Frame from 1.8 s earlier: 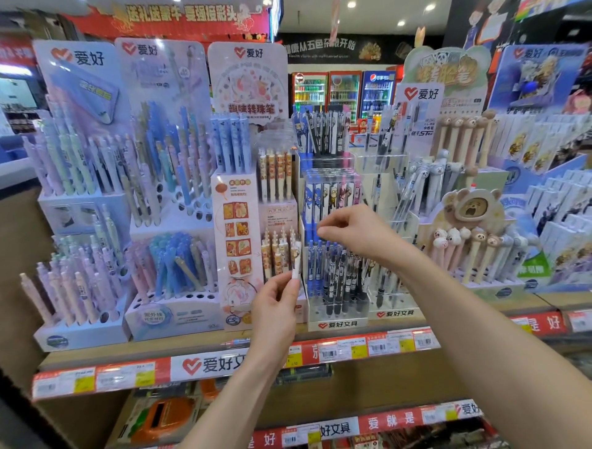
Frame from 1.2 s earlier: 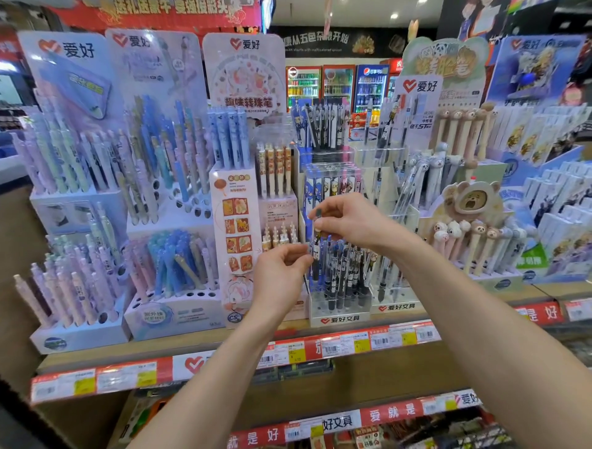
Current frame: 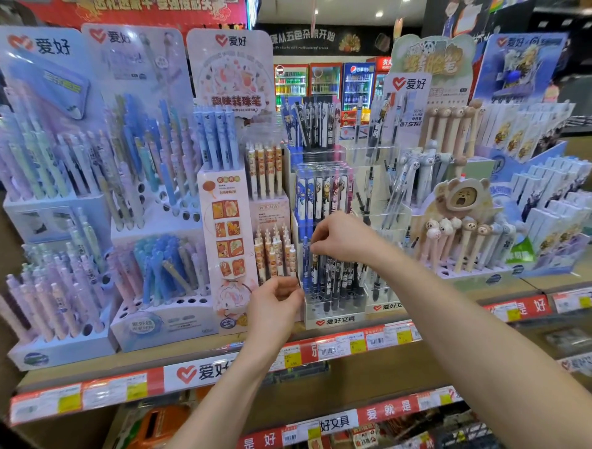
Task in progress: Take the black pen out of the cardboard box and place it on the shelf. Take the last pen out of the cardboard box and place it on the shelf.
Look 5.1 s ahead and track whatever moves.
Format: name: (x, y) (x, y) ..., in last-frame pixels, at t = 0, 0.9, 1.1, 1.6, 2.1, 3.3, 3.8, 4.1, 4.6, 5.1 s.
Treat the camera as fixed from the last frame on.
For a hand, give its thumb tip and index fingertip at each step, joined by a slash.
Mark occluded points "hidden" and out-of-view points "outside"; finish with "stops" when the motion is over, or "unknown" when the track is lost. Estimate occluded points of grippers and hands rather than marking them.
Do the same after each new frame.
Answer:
black and white patterned pen: hidden hidden hidden outside outside (517, 363) (405, 274) (357, 251) (365, 250) (362, 267)
left hand: (300, 286)/(298, 277) (478, 411)/(474, 390) outside/(516, 441) outside outside (503, 422)/(496, 409) (376, 331)/(365, 315) (332, 313)/(320, 292) (326, 311)/(311, 287) (335, 310)/(319, 289)
right hand: (310, 246)/(312, 244) (492, 413)/(490, 396) outside outside outside (509, 365)/(518, 355) (397, 273)/(404, 263) (350, 254)/(356, 246) (360, 246)/(366, 243) (356, 262)/(358, 260)

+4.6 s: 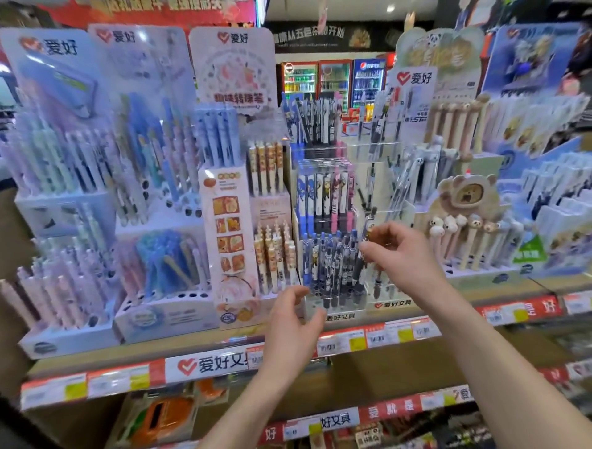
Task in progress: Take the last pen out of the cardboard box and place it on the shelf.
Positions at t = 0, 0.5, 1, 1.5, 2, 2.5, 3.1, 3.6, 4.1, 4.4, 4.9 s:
black and white patterned pen: (364, 246) (362, 264) (355, 271) (356, 272) (366, 261) (363, 262) (365, 261) (364, 264) (366, 259) (363, 266) (367, 268)
left hand: (325, 307)/(311, 283) (334, 307)/(318, 285) (336, 305)/(320, 282) (334, 306)/(320, 283) (335, 305)/(320, 283) (335, 305)/(321, 285) (336, 306)/(321, 285) (335, 306)/(320, 285) (336, 305)/(320, 283) (335, 305)/(317, 282) (338, 277)/(324, 261)
right hand: (360, 242)/(365, 240) (356, 259)/(358, 257) (352, 265)/(355, 259) (352, 259)/(358, 270) (365, 238)/(372, 249) (365, 245)/(359, 244) (366, 252)/(363, 246) (365, 260)/(362, 244) (372, 221)/(366, 220) (358, 232)/(356, 233) (362, 234)/(360, 232)

